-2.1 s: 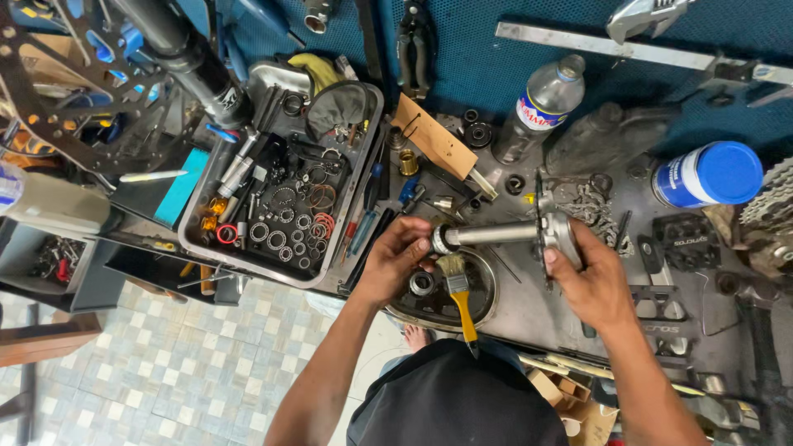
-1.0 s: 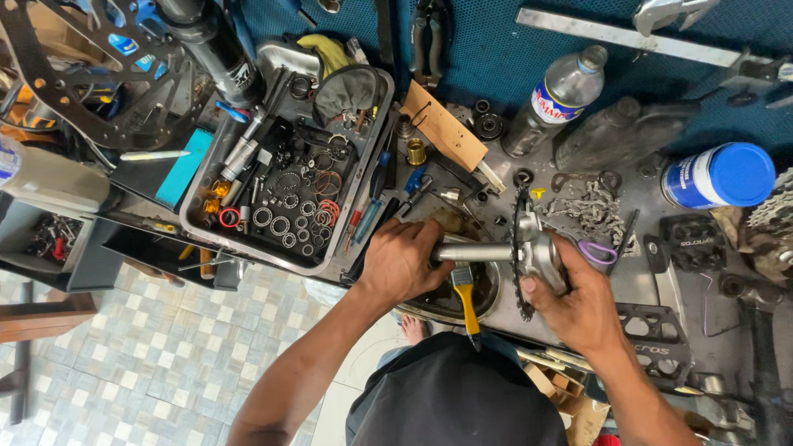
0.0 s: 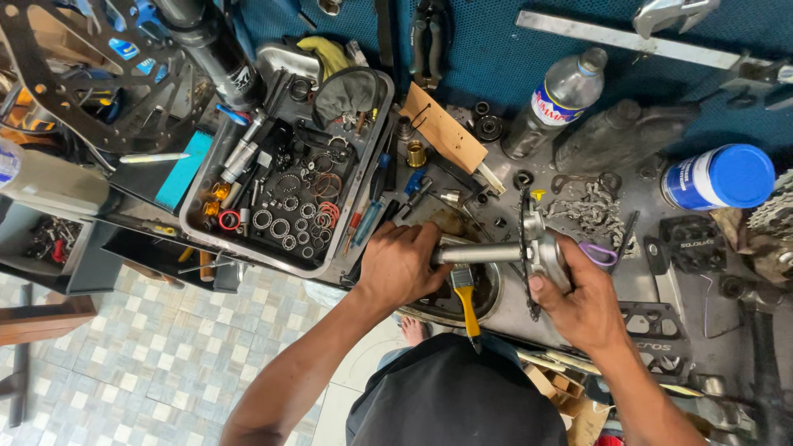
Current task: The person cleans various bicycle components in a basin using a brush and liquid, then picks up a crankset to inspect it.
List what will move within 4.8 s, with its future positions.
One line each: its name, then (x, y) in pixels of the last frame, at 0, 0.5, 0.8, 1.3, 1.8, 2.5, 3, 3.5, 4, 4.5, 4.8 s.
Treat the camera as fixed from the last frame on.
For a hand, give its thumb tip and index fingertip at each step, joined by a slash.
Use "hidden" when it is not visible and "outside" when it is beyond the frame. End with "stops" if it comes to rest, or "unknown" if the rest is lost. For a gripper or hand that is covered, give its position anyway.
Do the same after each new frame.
silver crankset with chainring and pedal: (534, 254) (530, 254) (533, 254) (533, 253) (533, 253) (536, 252) (536, 252) (553, 241) (635, 244) (682, 227) (665, 225)
round bottom bracket bearing cup: (436, 254) (434, 253) (435, 254) (436, 255) (436, 265) (438, 271) (437, 279) (434, 267) (432, 259) (423, 254) (412, 257)
left hand: (448, 263)/(431, 239) (446, 262)/(427, 241) (447, 265)/(429, 242) (449, 267)/(430, 244) (448, 277)/(431, 254) (451, 283)/(433, 261) (443, 293)/(433, 273) (466, 290)/(456, 247) (445, 274)/(427, 248) (438, 273)/(414, 248) (423, 270)/(407, 243)
right hand: (529, 279)/(540, 238) (522, 279)/(534, 239) (526, 278)/(535, 237) (528, 278)/(536, 238) (531, 278)/(539, 243) (534, 275)/(537, 241) (534, 278)/(531, 244) (572, 253)/(548, 252) (638, 246)/(630, 243) (677, 209)/(673, 224) (681, 213)/(717, 203)

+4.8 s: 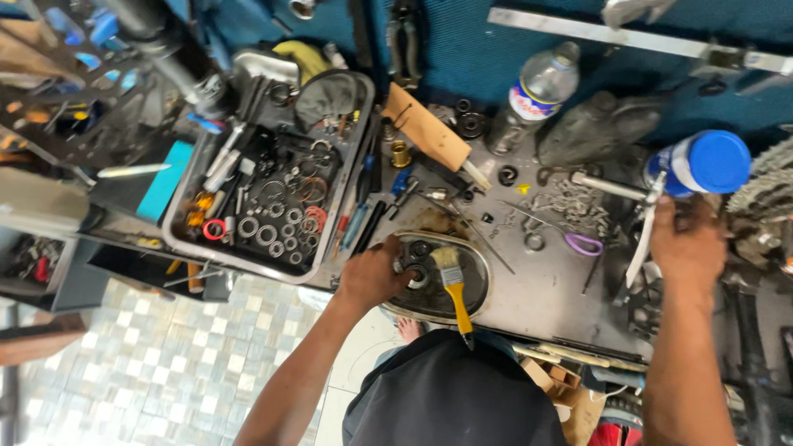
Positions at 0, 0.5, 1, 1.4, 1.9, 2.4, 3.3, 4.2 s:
purple-handled scissors: (561, 232) (561, 232) (561, 232) (561, 232) (534, 223) (421, 291) (418, 292) (422, 298)
round bottom bracket bearing cup: (401, 263) (425, 256) (418, 254) (409, 258) (395, 256) (396, 258) (408, 260) (409, 277)
left hand: (413, 275)/(396, 249) (436, 275)/(430, 241) (429, 275)/(424, 236) (418, 274)/(404, 244) (368, 241)/(406, 249) (375, 235)/(407, 249) (383, 241)/(416, 253) (410, 251)/(417, 274)
right hand: (661, 205)/(695, 193) (453, 295)/(472, 267) (467, 300)/(472, 278) (538, 242)/(544, 223) (536, 225)/(541, 212) (438, 289)/(419, 262) (439, 295)/(423, 264) (445, 297)/(418, 282)

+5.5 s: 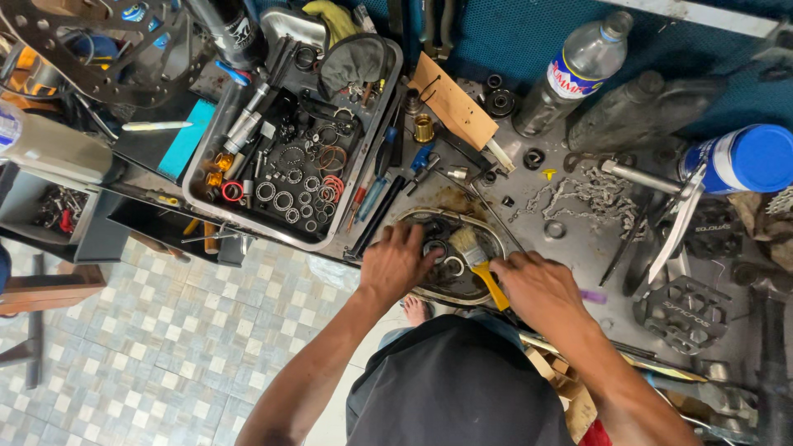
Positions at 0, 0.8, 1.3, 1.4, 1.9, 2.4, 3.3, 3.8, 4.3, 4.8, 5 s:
purple-handled scissors: (551, 285) (502, 270) (476, 262) (476, 263) (475, 264) (469, 264) (509, 271) (494, 264) (538, 273) (594, 282) (592, 285)
round bottom bracket bearing cup: (434, 251) (429, 237) (437, 242) (437, 243) (438, 243) (435, 244) (437, 261) (431, 256) (410, 257) stops
left hand: (441, 254)/(416, 232) (417, 207)/(435, 226) (419, 210)/(440, 236) (417, 210)/(439, 232) (419, 209)/(441, 231) (417, 218)/(436, 234) (449, 230)/(448, 262) (442, 226)/(436, 265) (426, 224)/(421, 229) (452, 294)/(460, 270) (463, 289)/(473, 266)
right hand: (510, 279)/(498, 266) (481, 272)/(467, 245) (468, 264)/(459, 242) (467, 264)/(459, 243) (468, 261)/(458, 242) (459, 264)/(452, 245) (475, 273)/(449, 261) (474, 265)/(469, 248) (503, 273)/(499, 264) (554, 268)/(552, 252) (524, 279)/(538, 262)

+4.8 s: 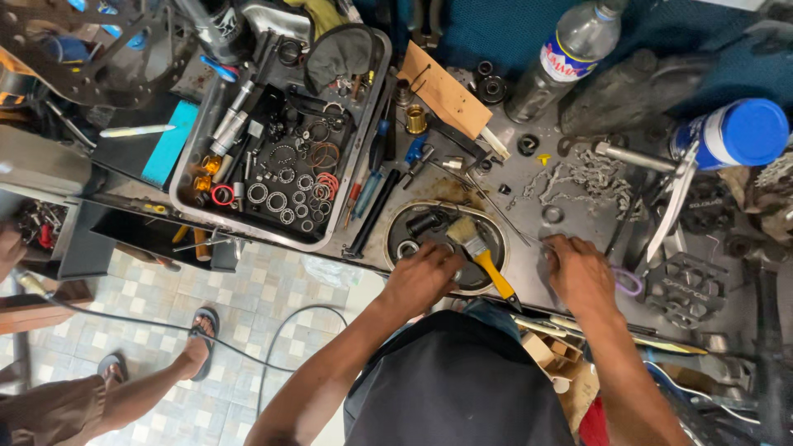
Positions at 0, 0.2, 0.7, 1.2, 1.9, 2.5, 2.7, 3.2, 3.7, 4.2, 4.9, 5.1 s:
yellow-handled paintbrush: (486, 261) (486, 261) (517, 248) (533, 258) (513, 258) (515, 249) (520, 249) (533, 253) (537, 255) (562, 258) (559, 253) (564, 251)
round bottom bracket bearing cup: (454, 259) (454, 259) (454, 259) (462, 244) (456, 234) (447, 226) (450, 222) (460, 223) (462, 216) (476, 222) stops
left hand: (452, 287)/(458, 263) (462, 282)/(471, 258) (451, 275)/(464, 269) (471, 264)/(460, 244) (436, 227)/(446, 228) (429, 215)/(439, 220) (431, 214)/(441, 221) (441, 211)/(447, 222) (435, 221)/(439, 219) (439, 218)/(446, 223) (445, 221)/(450, 226) (447, 221)/(453, 225)
right hand: (551, 255)/(549, 239) (522, 267)/(535, 249) (535, 263)/(532, 242) (549, 275)/(546, 253) (496, 276)/(498, 248) (483, 237)/(483, 231) (486, 239)/(489, 229) (491, 240)/(494, 236) (491, 255)/(490, 236) (506, 247)/(503, 235) (502, 234)/(501, 234) (509, 232)/(506, 233)

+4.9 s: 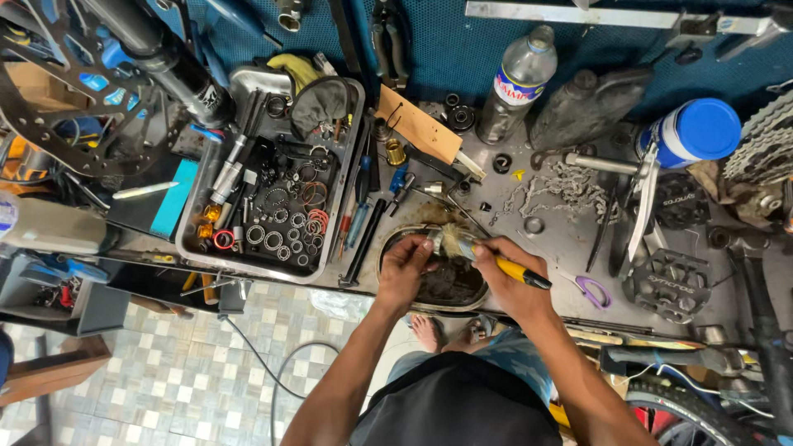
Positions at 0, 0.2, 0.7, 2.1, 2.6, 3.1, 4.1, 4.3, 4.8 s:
yellow-handled paintbrush: (498, 261) (499, 258) (485, 275) (491, 263) (491, 266) (470, 285) (482, 278) (472, 277) (469, 282)
round bottom bracket bearing cup: (437, 244) (437, 242) (429, 242) (433, 237) (431, 242) (429, 244) (426, 254) stops
left hand: (427, 243)/(433, 248) (429, 244)/(435, 247) (413, 242)/(421, 240) (420, 232)/(430, 242) (421, 231)/(429, 237) (413, 237)/(423, 237) (412, 244)/(424, 253) stops
right hand: (477, 251)/(478, 250) (483, 248)/(482, 249) (473, 285)/(474, 261) (477, 253)/(479, 251) (475, 253)/(479, 253) (459, 295)/(461, 270) (462, 273)/(465, 258) (457, 283)/(453, 263) (454, 288)/(449, 269)

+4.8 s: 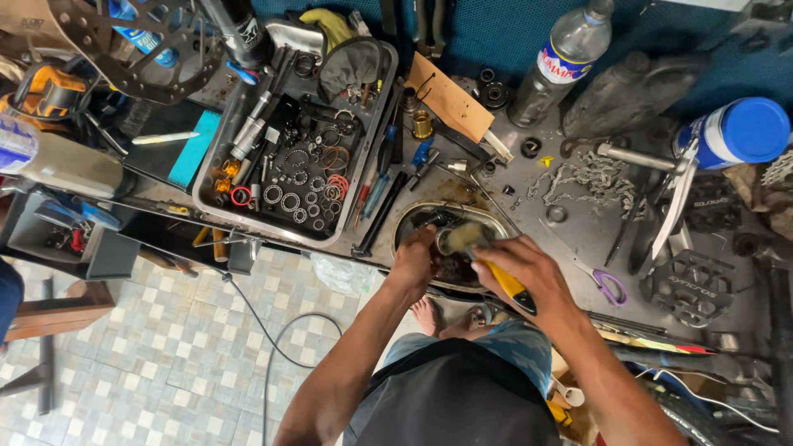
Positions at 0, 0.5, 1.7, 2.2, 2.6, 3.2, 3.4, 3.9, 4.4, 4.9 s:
yellow-handled paintbrush: (494, 266) (501, 263) (516, 256) (508, 265) (529, 250) (522, 257) (517, 258) (519, 246) (516, 241) (513, 265)
round bottom bracket bearing cup: (445, 240) (445, 230) stops
left hand: (432, 227)/(445, 234) (435, 221)/(448, 225) (444, 214)/(448, 225) (455, 241)/(445, 220) (449, 242)/(444, 205) (446, 231)/(448, 211) (452, 239)/(451, 208) (447, 237)/(443, 213) (450, 240)/(448, 219) (456, 238)/(444, 216)
right hand: (478, 271)/(475, 250) (488, 268)/(487, 249) (495, 245)/(493, 234) (496, 264)/(498, 252) (511, 241)/(509, 239) (503, 253)/(504, 239) (502, 262)/(503, 246) (502, 240)/(501, 227) (497, 234)/(496, 224) (495, 265)/(507, 252)

